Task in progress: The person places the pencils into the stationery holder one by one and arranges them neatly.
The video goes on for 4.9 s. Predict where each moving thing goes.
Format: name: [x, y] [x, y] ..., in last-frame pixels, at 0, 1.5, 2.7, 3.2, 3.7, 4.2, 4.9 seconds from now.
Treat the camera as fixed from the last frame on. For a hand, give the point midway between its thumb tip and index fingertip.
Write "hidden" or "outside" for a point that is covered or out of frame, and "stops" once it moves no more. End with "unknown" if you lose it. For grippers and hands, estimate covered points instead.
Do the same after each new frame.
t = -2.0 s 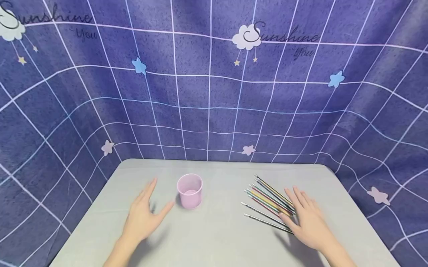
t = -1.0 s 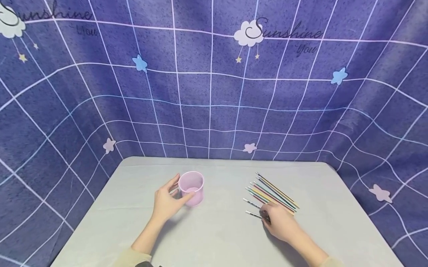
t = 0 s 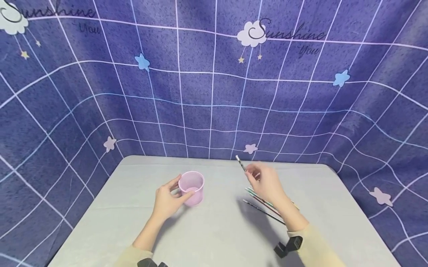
black pencil: [249, 177] [190, 178] stops
right hand: [241, 173] [183, 166] [178, 170] [181, 169] [223, 176] [254, 210] [255, 208]

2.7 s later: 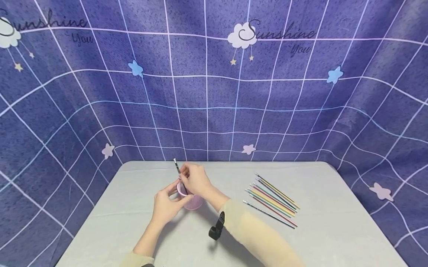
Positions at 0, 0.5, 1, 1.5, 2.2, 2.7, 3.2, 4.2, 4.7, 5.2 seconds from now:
dark blue pencil: [268, 214] [268, 214] [268, 214] [267, 213] [267, 211] [241, 173] [204, 159] [189, 182] stops
right hand: [176, 174] [179, 172] [221, 178] [253, 210] [254, 208] [232, 168] [201, 152] [183, 173] [184, 172] [212, 158]

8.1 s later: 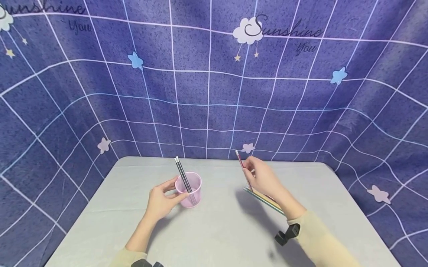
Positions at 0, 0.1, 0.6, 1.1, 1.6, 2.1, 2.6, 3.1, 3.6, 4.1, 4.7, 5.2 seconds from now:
red pencil: [245, 171] [239, 168] [211, 158] [192, 160] [190, 174] [188, 179] stops
right hand: [239, 169] [234, 165] [207, 157] [188, 158] [186, 169] [183, 174] [187, 172] [212, 164] [244, 175] [254, 202] [259, 200] [260, 200]

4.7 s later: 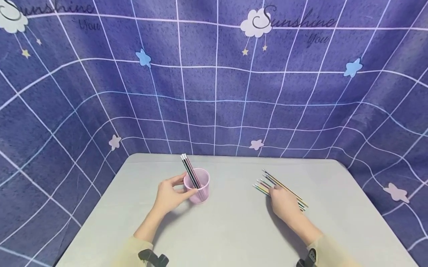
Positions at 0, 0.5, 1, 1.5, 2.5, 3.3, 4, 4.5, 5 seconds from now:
green pencil: [275, 200] [276, 199] [271, 186] [241, 154] [195, 167] [196, 175] stops
right hand: [268, 198] [269, 198] [267, 185] [237, 154] [192, 166] [193, 171] [212, 152] [240, 152] [258, 163]

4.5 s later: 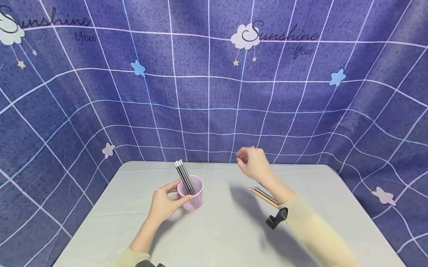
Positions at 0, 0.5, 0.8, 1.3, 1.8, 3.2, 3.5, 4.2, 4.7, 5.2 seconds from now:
yellow pencil: [272, 203] [272, 203] [272, 203] [272, 203] [273, 205] [218, 158] [207, 157] [197, 169] [194, 177] [191, 180]
right hand: [233, 158] [251, 169] [256, 176] [257, 191] [259, 200] [214, 153] [204, 153] [192, 164] [188, 170] [186, 172]

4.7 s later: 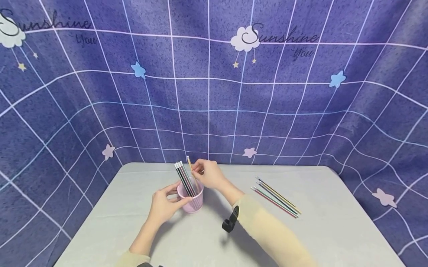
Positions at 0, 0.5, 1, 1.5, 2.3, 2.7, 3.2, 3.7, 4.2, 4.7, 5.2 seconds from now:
red pencil: [274, 202] [274, 202] [274, 202] [274, 202] [274, 202] [273, 202] [274, 204] [266, 191] [243, 164] [207, 162] [191, 176]
right hand: [188, 171] [186, 174] [202, 167] [228, 163] [259, 189] [263, 199] [266, 203] [260, 189] [238, 162] [204, 160] [187, 174]

